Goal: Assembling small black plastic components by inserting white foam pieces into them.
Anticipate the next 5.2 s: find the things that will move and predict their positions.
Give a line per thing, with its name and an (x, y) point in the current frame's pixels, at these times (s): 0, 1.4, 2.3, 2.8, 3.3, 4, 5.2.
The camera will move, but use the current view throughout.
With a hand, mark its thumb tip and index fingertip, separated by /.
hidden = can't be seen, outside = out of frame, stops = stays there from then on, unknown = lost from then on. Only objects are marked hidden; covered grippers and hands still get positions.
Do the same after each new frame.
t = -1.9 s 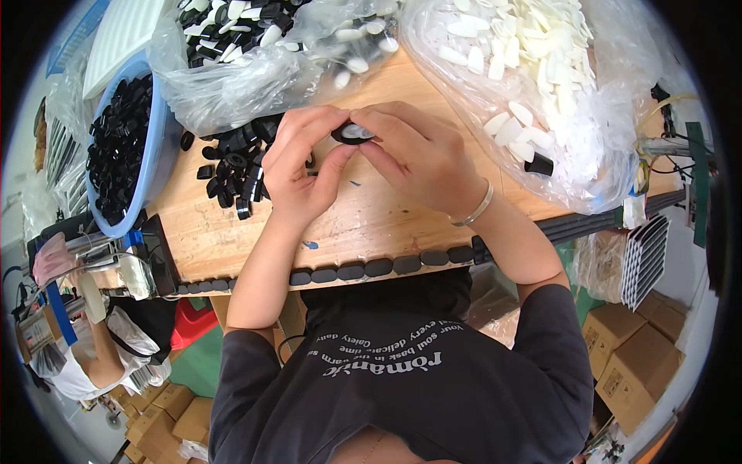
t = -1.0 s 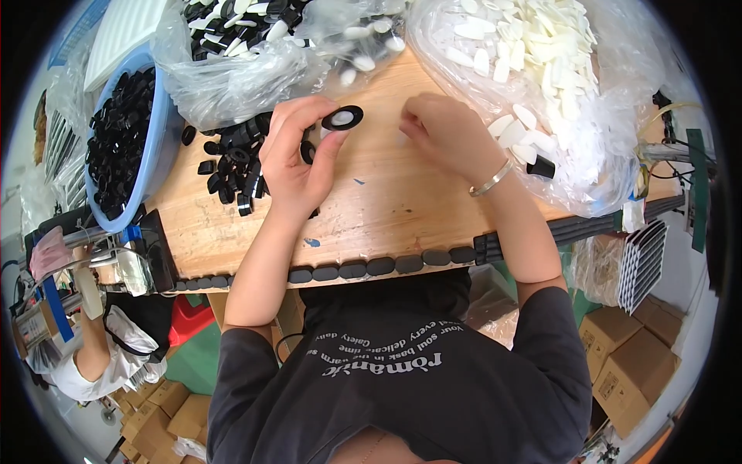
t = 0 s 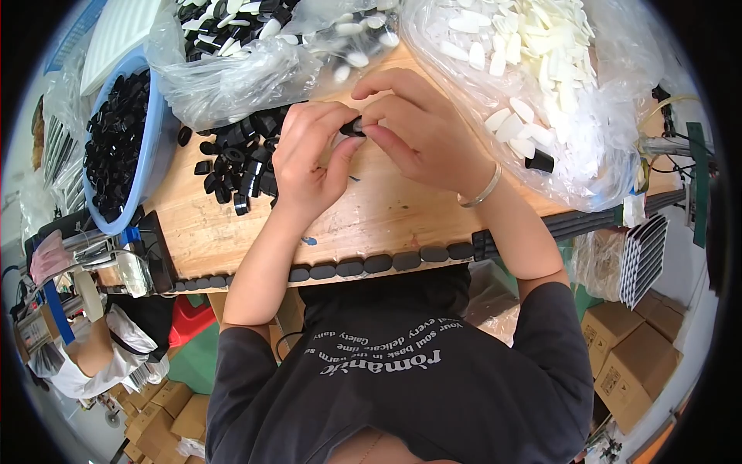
black oval plastic ring with white insert: (354, 128) (357, 130) (356, 129) (339, 120) (344, 121) (351, 130) (358, 143)
left hand: (356, 136)/(353, 114) (357, 139)/(353, 119) (357, 139)/(352, 118) (340, 129)/(334, 110) (347, 131)/(336, 109) (349, 138)/(340, 117) (364, 152)/(362, 127)
right hand: (372, 128)/(371, 118) (375, 140)/(366, 132) (378, 137)/(371, 127) (362, 160)/(351, 130) (361, 146)/(355, 119) (368, 152)/(362, 135) (376, 146)/(371, 134)

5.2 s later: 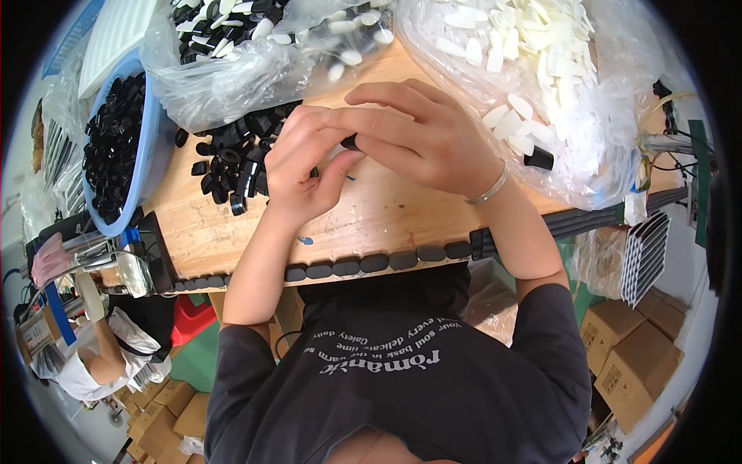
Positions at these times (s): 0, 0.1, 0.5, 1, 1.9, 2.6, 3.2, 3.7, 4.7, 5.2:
black oval plastic ring with white insert: (351, 143) (348, 141) (349, 131) (357, 133) (334, 122) (352, 127) (346, 131) (340, 128) (359, 136) (346, 125)
left hand: (358, 151)/(355, 126) (357, 150)/(352, 125) (351, 140)/(345, 116) (358, 146)/(353, 120) (338, 135)/(329, 110) (352, 141)/(342, 116) (354, 145)/(344, 117) (348, 143)/(335, 116) (356, 149)/(360, 123) (341, 141)/(339, 112)
right hand: (369, 145)/(363, 133) (366, 142)/(360, 130) (366, 127)/(363, 113) (366, 127)/(362, 119) (389, 118)/(390, 96) (385, 101)/(393, 85) (360, 137)/(362, 130) (355, 146)/(343, 132) (360, 139)/(357, 136) (444, 25)/(437, 20)

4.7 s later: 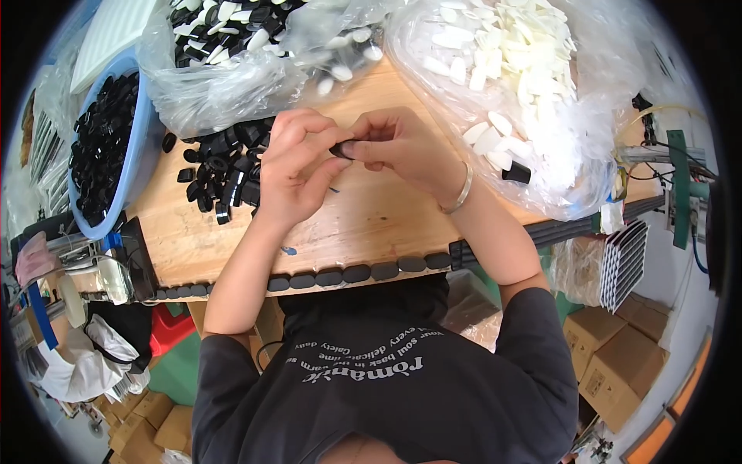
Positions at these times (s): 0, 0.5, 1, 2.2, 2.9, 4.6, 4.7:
black oval plastic ring with white insert: (344, 150) (332, 139) (333, 140) (340, 155) (345, 160) hidden hidden
left hand: (341, 162)/(347, 137) (327, 154)/(326, 125) (329, 155)/(329, 126) (342, 169)/(345, 142) (340, 174)/(347, 146) (307, 159)/(297, 154) (310, 157)/(301, 152)
right hand: (346, 152)/(343, 150) (430, 44)/(423, 39) (425, 49)/(422, 49) (343, 148)/(345, 138) (345, 160)/(343, 154) (457, 82)/(468, 77) (458, 82)/(468, 77)

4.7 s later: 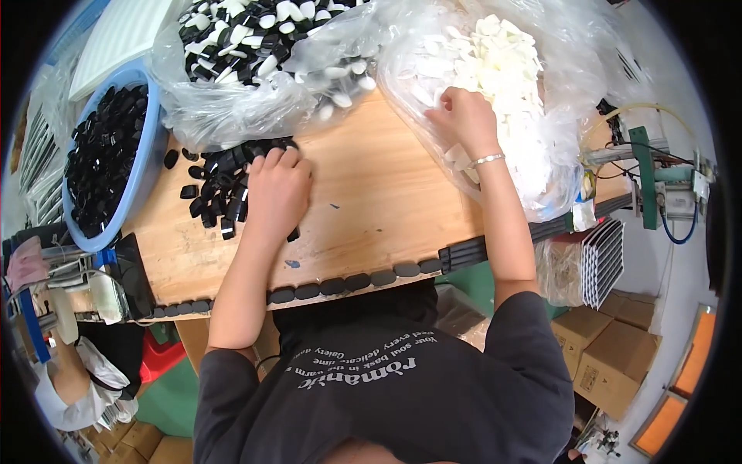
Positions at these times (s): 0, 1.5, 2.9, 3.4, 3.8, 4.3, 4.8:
black oval plastic ring: hidden (319, 160) (332, 133) (329, 136) (329, 145) stops
white foam piece: hidden (332, 167) (345, 126) (341, 130) (337, 141) stops
left hand: (310, 177)/(303, 172) (322, 173)/(317, 143) (320, 155)/(318, 154) (313, 149)/(312, 151) (317, 155)/(320, 151) (318, 157)/(318, 152) (324, 163)/(321, 156)
right hand: (439, 108)/(447, 102) (335, 173)/(327, 155) (333, 148)/(353, 105) (333, 153)/(357, 104) (336, 160)/(345, 132) (337, 164)/(341, 147) (338, 161)/(341, 144)

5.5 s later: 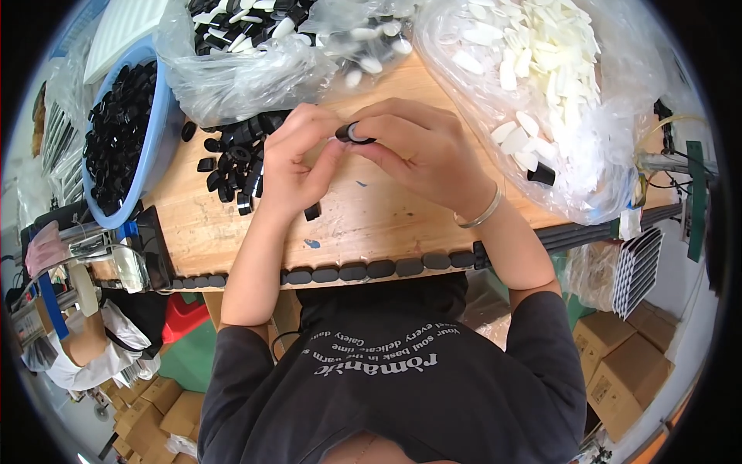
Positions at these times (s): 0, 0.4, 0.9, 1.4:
black oval plastic ring: (352, 133) (352, 132) (355, 124) (342, 116)
white foam piece: (355, 132) (354, 131) (357, 122) (343, 115)
left hand: (341, 145)/(343, 131) (341, 143)/(344, 127) (348, 138)/(351, 120) (347, 132)/(332, 99)
right hand: (364, 146)/(364, 134) (362, 148)/(363, 135) (360, 139)/(360, 124) (371, 126)/(371, 100)

